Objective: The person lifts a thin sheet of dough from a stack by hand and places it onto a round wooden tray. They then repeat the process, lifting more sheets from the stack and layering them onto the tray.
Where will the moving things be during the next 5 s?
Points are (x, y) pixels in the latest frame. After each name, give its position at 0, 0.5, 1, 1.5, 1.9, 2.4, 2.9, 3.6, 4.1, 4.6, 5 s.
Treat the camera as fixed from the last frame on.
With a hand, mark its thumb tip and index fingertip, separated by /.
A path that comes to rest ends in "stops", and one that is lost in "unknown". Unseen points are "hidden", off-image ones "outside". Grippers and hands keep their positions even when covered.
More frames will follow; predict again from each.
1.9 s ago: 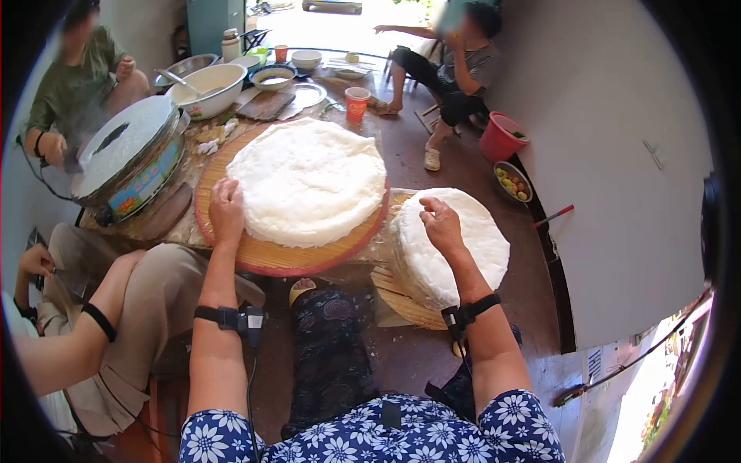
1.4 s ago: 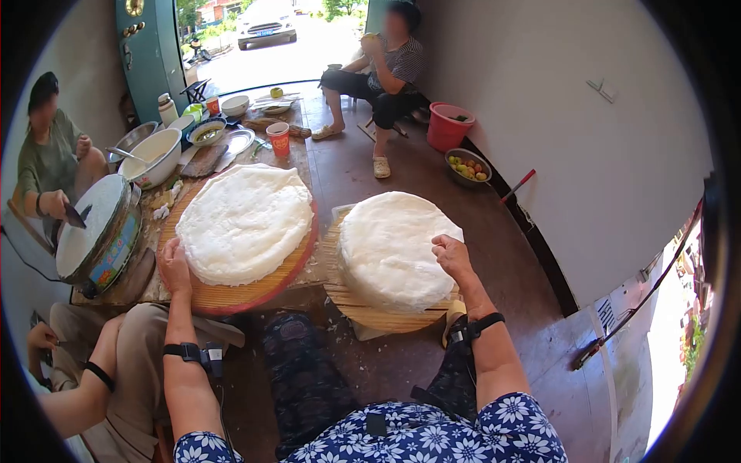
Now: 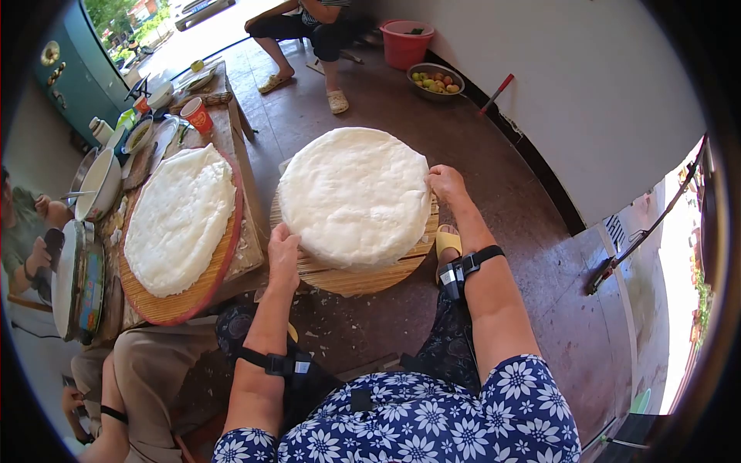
left hand: (296, 237)/(293, 221) (297, 235)/(291, 222) (296, 236)/(291, 223) (299, 239)/(290, 218) (297, 240)/(288, 219) (296, 238)/(285, 217) (300, 244)/(303, 228) (153, 306)/(144, 297) (161, 304)/(154, 292) (157, 305)/(154, 294) (163, 291)/(161, 280)
right hand: (427, 180)/(428, 176) (421, 166)/(423, 163) (418, 174)/(419, 169) (423, 176)/(435, 164) (422, 179)/(430, 171) (423, 179)/(431, 169) (356, 176)/(356, 168) (227, 198)/(228, 188) (213, 193)/(217, 189) (211, 184)/(207, 182) (218, 188)/(217, 176)

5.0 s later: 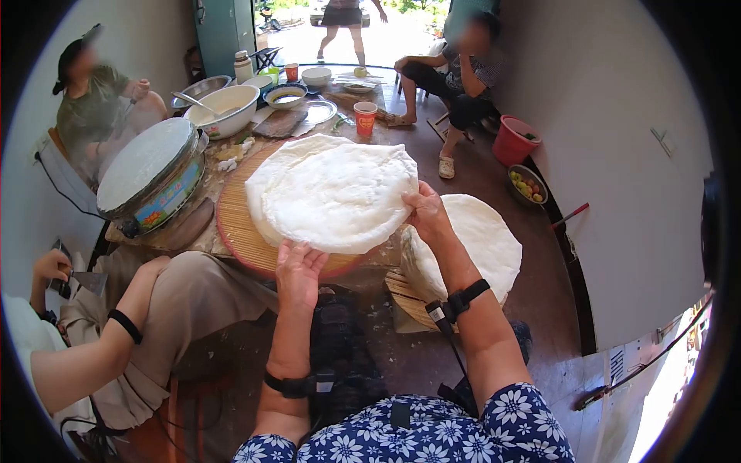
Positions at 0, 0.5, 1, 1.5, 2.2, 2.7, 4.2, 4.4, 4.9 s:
thin round white dough sheet: (338, 194) (452, 205) (464, 248) stops
left hand: (306, 243)/(298, 232) (423, 240)/(423, 233) (440, 273)/(439, 277) (428, 272)/(430, 277) (421, 269)/(416, 264) (424, 272)/(422, 253) (433, 271)/(434, 254) (419, 259)/(419, 240) (270, 245)/(251, 233)
right hand: (404, 192)/(402, 182) (518, 220)/(515, 207) (514, 263)/(512, 255) (518, 263)/(516, 256) (518, 262)/(518, 253) (516, 262)/(516, 256) (488, 247)/(487, 238) (449, 224)/(444, 216) (392, 200)/(390, 196)

